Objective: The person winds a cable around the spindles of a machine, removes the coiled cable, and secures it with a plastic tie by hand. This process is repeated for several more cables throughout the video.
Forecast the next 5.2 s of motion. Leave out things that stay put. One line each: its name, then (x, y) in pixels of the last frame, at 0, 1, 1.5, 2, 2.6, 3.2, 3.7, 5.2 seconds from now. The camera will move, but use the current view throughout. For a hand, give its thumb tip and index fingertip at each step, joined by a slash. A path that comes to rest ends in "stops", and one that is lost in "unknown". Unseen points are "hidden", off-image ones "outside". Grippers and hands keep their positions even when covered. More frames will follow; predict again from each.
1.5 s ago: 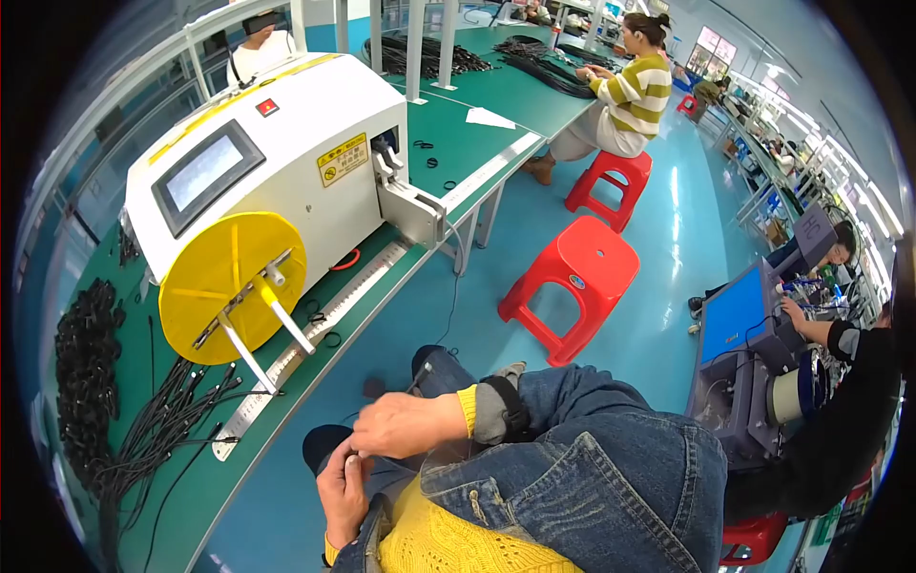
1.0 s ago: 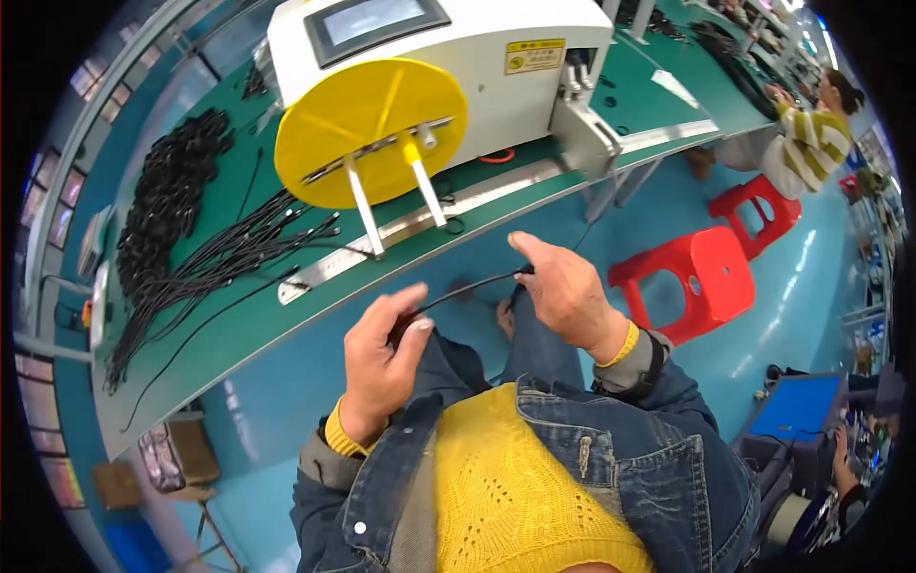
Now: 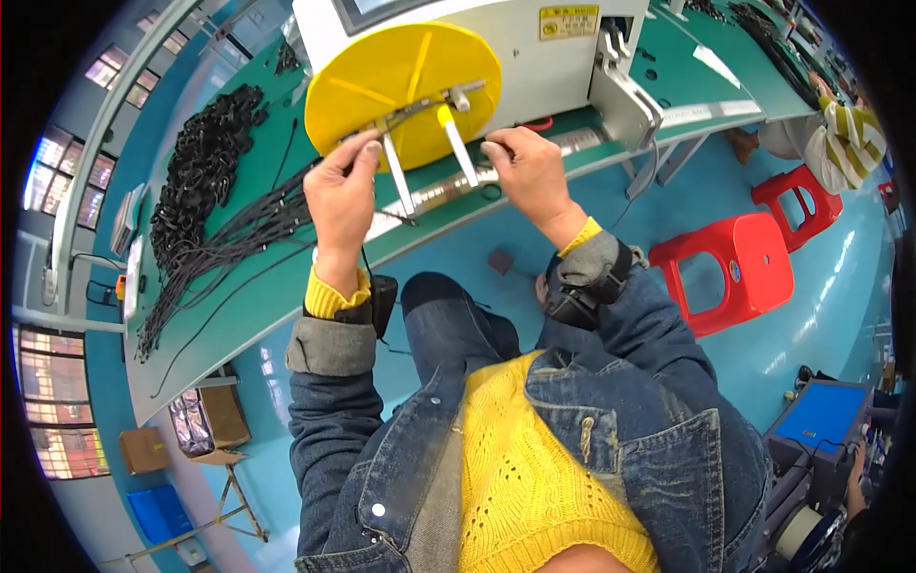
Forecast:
black cable: (375, 140) (389, 137) (417, 137) (431, 133) (425, 135) (436, 153) (446, 153) (470, 307)
left hand: (373, 145)/(373, 137) (369, 185)/(368, 169) (391, 197)/(388, 171) (427, 166)/(425, 137) (420, 165)/(400, 128) (433, 176)/(408, 132) (446, 179)/(430, 168) (493, 315)/(493, 328)
right hand: (489, 146)/(492, 141) (564, 257)/(565, 258) (558, 260)/(558, 259) (480, 192)/(486, 165) (462, 159)/(475, 90) (454, 169)/(466, 112) (449, 174)/(462, 148) (480, 299)/(477, 286)

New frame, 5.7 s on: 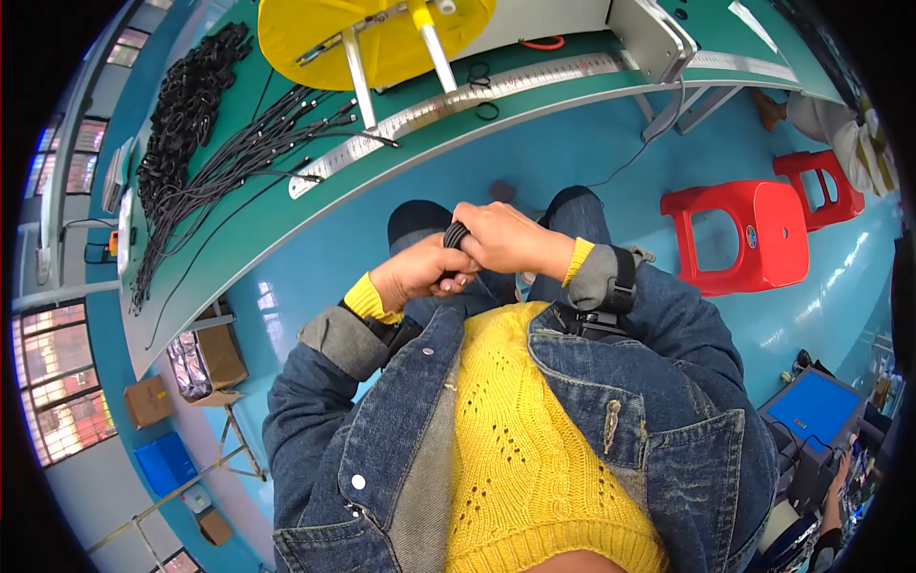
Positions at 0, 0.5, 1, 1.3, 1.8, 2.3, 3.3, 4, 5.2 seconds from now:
black cable: (455, 241) (424, 197) (409, 202) (442, 223) (451, 222) (474, 232) (471, 252) (454, 247) hidden
black cable: (205, 241) (205, 241) (205, 241) (205, 241) (205, 241) (205, 241) (205, 241) (205, 241) (225, 221)
small black tie loop: (487, 110) (467, 151) (447, 226) (479, 195) (475, 192) (481, 238) hidden hidden hidden
left hand: (474, 265)/(472, 267) (455, 201)/(455, 195) (440, 202)/(439, 202) (473, 238)/(466, 231) (483, 244)/(472, 236) (494, 255)/(490, 223) (505, 262)/(500, 247) (426, 198)/(472, 210) (262, 185)/(257, 180)
right hand: (466, 243)/(462, 227) (471, 142)/(478, 140) (456, 223)/(454, 236) (486, 212)/(465, 209) (487, 208)/(456, 180) (492, 258)/(476, 209) (442, 233)/(477, 224) (452, 280)/(433, 207) (492, 259)/(483, 236)

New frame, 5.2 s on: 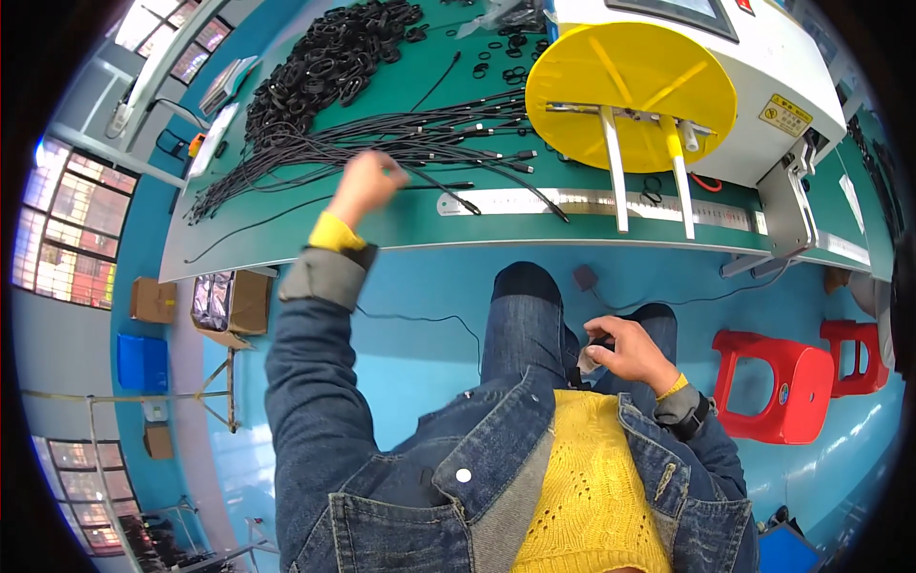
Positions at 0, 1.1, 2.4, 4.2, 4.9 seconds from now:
black cable: (343, 193) (721, 222) (617, 140) (702, 191) (698, 248)
left hand: (398, 179)/(393, 171) (656, 202)/(660, 185) (577, 142)/(579, 127) (629, 195)/(614, 120) (640, 241)/(638, 211)
right hand: (592, 353)/(589, 328) (712, 237)/(729, 214) (662, 300)/(663, 303) (631, 213)/(694, 129) (649, 238)/(671, 215)

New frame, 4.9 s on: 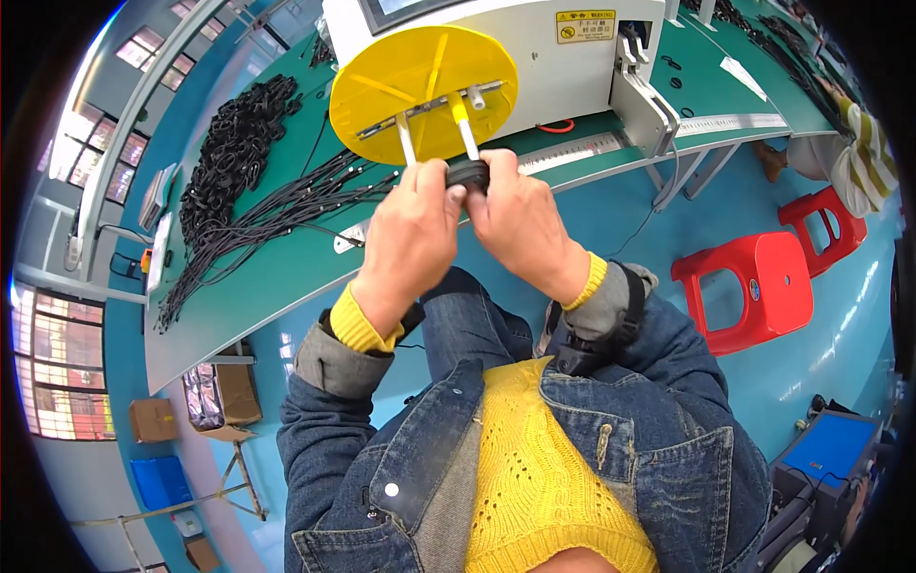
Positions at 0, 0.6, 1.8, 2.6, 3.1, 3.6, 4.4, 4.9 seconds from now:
black cable: (462, 176) (484, 296) (491, 316) (480, 307) (437, 242) (460, 259) (488, 267) (498, 276)
small black tie loop: hidden (502, 163) (502, 163) (502, 163) (474, 224) (493, 279) (506, 260) (503, 267)
left hand: (456, 198)/(444, 176) (481, 247)/(512, 281) (510, 318)/(511, 334) (500, 326)/(497, 328) (468, 241)/(470, 242) (485, 265)/(485, 260) (511, 293)/(508, 287) (485, 280)/(506, 275)
right hand: (474, 192)/(485, 164) (493, 275)/(495, 261) (493, 306)/(494, 297) (499, 297)/(490, 279) (477, 223)/(483, 228) (503, 275)/(487, 275) (503, 284)/(494, 253) (505, 272)/(519, 264)

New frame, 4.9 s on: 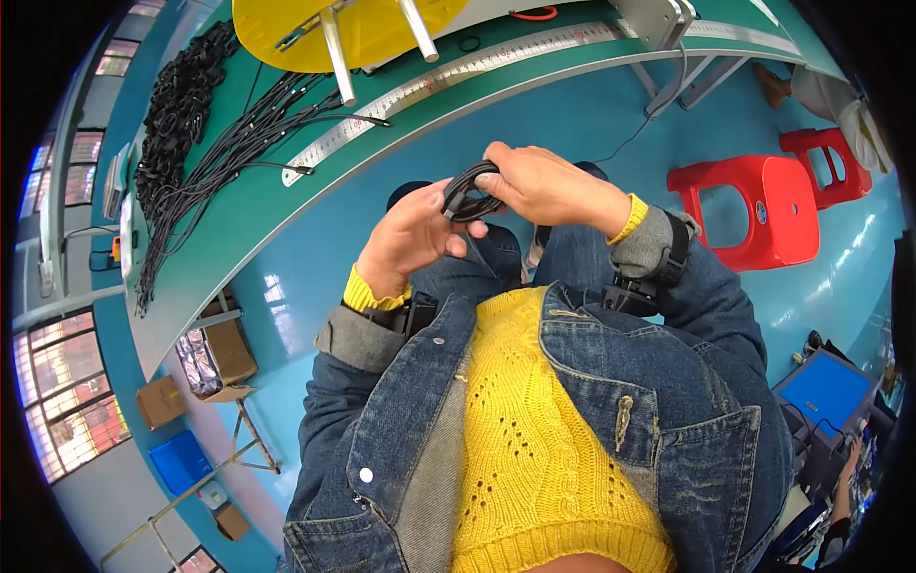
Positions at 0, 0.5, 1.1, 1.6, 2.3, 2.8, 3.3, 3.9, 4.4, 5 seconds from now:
black cable: (472, 192) (470, 199) (490, 226) (481, 274) hidden hidden hidden hidden hidden hidden
black cable: hidden hidden hidden hidden (240, 169) (272, 166) (219, 288) (454, 259) (378, 76) (346, 18)
left hand: (455, 198)/(482, 190) (463, 214)/(472, 200) (515, 245)/(506, 221) (475, 288)/(461, 290) (244, 170)/(241, 165) (241, 193)/(240, 183) (225, 268)/(221, 262) (463, 277)/(480, 243) (396, 89)/(397, 68) (350, 20)/(350, 15)
right hand: (481, 186)/(498, 176) (486, 195)/(496, 180) (471, 223)/(489, 198) (464, 249)/(486, 254) (497, 247)/(505, 248) (458, 176)/(454, 156) (446, 138)/(440, 139) (538, 142)/(508, 127) (494, 36)/(483, 13) (443, 8)/(451, 6)

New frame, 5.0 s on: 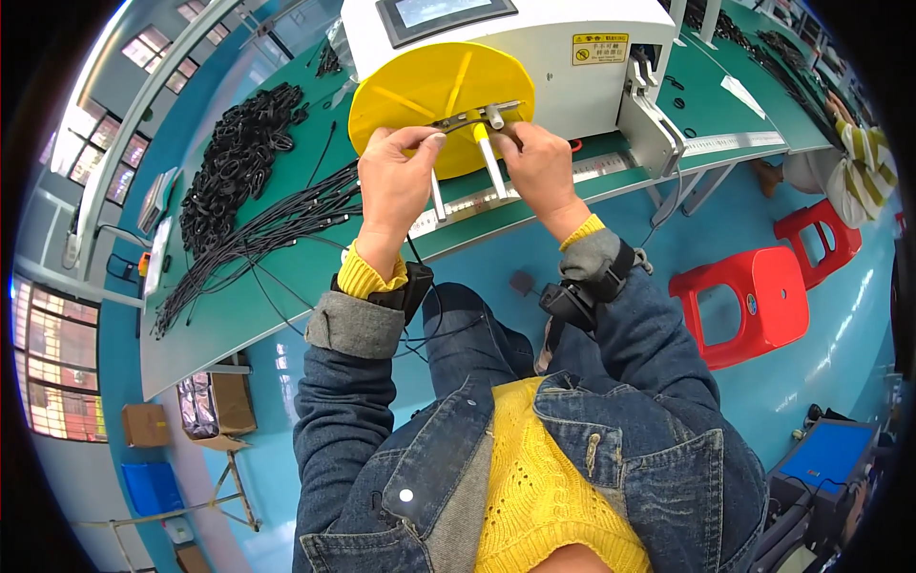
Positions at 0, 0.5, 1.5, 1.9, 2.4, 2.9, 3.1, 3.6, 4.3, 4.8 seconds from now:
black cable: (428, 136) (412, 161) (461, 179) (465, 168) (465, 170) (468, 178) (468, 180) (463, 173) (461, 174) (472, 188)
left hand: (434, 141)/(433, 135) (412, 162)/(416, 156) (434, 211)/(426, 177) (472, 201)/(464, 164) (461, 198)/(452, 168) (461, 214)/(455, 182) (459, 214)/(451, 181) (451, 192)/(424, 149) (470, 203)/(429, 144) (488, 212)/(445, 176)
right hand: (501, 141)/(506, 140) (562, 256)/(562, 254) (549, 256)/(550, 254) (489, 206)/(495, 199) (485, 199)/(481, 203) (493, 193)/(483, 173) (493, 195)/(488, 171) (500, 187)/(510, 133) (496, 196)/(490, 120) (490, 200)/(492, 154)

